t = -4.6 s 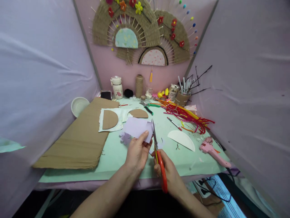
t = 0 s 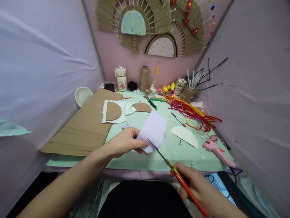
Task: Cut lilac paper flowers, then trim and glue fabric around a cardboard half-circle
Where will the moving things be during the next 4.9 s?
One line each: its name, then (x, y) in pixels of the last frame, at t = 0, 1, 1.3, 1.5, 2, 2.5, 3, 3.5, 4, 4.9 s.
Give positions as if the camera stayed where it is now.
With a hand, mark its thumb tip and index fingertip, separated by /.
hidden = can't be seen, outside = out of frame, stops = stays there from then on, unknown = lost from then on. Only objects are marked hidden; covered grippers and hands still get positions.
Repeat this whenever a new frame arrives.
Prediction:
red and yellow handled scissors: (173, 168) (171, 164) (172, 166) (173, 167) (172, 168) (171, 167) (170, 167) (168, 166) (167, 165) (164, 159)
lilac paper sheet: (153, 130) (167, 130) (169, 133) (170, 136) (173, 141) (170, 138) (171, 142) (167, 140) (165, 138) (151, 141)
left hand: (149, 145)/(152, 146) (156, 136)/(153, 144) (155, 138)/(152, 146) (155, 140)/(151, 147) (152, 136)/(151, 142) (152, 138)/(152, 144) (152, 137)/(150, 143) (152, 138)/(152, 144) (151, 135)/(151, 140) (152, 137)/(151, 142)
right hand: (179, 184)/(178, 185) (175, 185)/(170, 175) (176, 184)/(174, 177) (177, 185)/(176, 180) (178, 186)/(176, 181) (177, 187)/(173, 179) (177, 186)/(175, 181) (177, 188)/(168, 179) (169, 182)/(165, 175) (163, 171)/(165, 169)

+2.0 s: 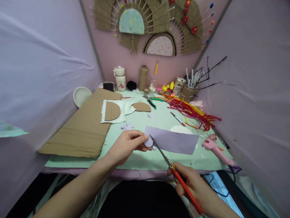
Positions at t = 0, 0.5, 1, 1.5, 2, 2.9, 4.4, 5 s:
red and yellow handled scissors: (171, 167) (170, 167) (170, 167) (167, 166) (167, 164) (164, 159) (156, 135) (156, 135)
lilac paper sheet: (172, 140) (169, 137) (170, 141) (167, 140) (165, 138) (152, 140) stops
lilac paper flower: hidden hidden hidden hidden hidden (149, 143) (149, 132) (150, 130)
left hand: (150, 136)/(149, 142) (151, 138)/(151, 144) (150, 137)/(149, 143) (150, 138)/(150, 144) (149, 135)/(150, 140) (150, 136)/(150, 141) (148, 133)/(147, 133) (150, 133)/(149, 138)
right hand: (177, 186)/(175, 181) (176, 187)/(172, 179) (176, 185)/(174, 181) (176, 187)/(167, 179) (168, 181)/(164, 175) (162, 171)/(164, 169) (153, 132)/(153, 131) (154, 126)/(154, 131)

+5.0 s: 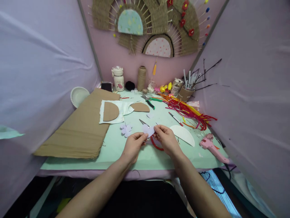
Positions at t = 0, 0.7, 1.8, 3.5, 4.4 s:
lilac paper flower: (126, 130) (126, 130) (129, 105) hidden hidden
lilac paper flower: (149, 130) (133, 129) (132, 104) outside (172, 130)
left hand: (150, 133)/(149, 138) (132, 131)/(131, 130) (132, 105)/(130, 106) (141, 103)/(142, 101) (146, 112)/(147, 110)
right hand: (154, 126)/(154, 131) (140, 123)/(139, 128) (133, 98)/(131, 103) outside (171, 133)/(169, 125)

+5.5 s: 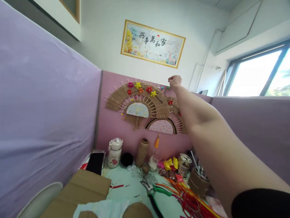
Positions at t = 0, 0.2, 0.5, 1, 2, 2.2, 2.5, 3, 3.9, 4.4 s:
right hand: (171, 77)/(168, 78) (183, 79)/(179, 78) (209, 187)/(207, 180) outside outside outside outside outside outside outside

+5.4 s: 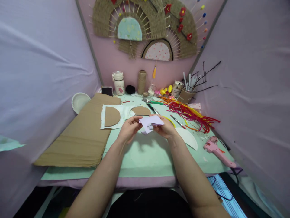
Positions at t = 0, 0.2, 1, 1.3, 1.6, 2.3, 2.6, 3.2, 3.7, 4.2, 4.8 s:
lilac paper sheet: (151, 121) (146, 117) (142, 114) (142, 113) (142, 113) (143, 113) (143, 112) (141, 113) (142, 113) (142, 115) (136, 112)
left hand: (142, 122)/(142, 118) (142, 120)/(140, 119) (145, 121)/(144, 122) (145, 121)/(143, 122) (145, 121)/(144, 121) (145, 121)/(144, 124) (145, 122)/(142, 126) (146, 122)/(145, 123) (143, 122)/(142, 126) (142, 120)/(141, 125) (138, 118)/(137, 119)
right hand: (152, 119)/(151, 116) (151, 118)/(150, 118) (147, 120)/(148, 124) (146, 119)/(148, 124) (146, 120)/(148, 124) (145, 121)/(148, 125) (146, 121)/(149, 125) (146, 121)/(147, 124) (148, 120)/(147, 124) (148, 120)/(148, 123) (159, 117)/(158, 118)

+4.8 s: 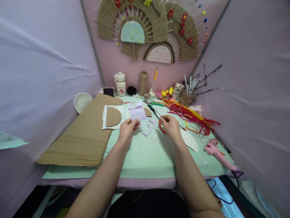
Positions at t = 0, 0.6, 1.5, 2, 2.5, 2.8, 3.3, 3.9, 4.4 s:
red and yellow handled scissors: (161, 119) (162, 119) hidden hidden (162, 120) (162, 120) (162, 119) (164, 111) (165, 114)
lilac paper sheet: (137, 112) (135, 110) hidden hidden (147, 108) (139, 103) (143, 104) (147, 110) (150, 114)
right hand: (160, 118)/(159, 118) (164, 121)/(163, 120) outside outside outside (163, 104)/(165, 105) (164, 123)/(165, 123) (155, 112)/(161, 113) (157, 114)/(164, 115)

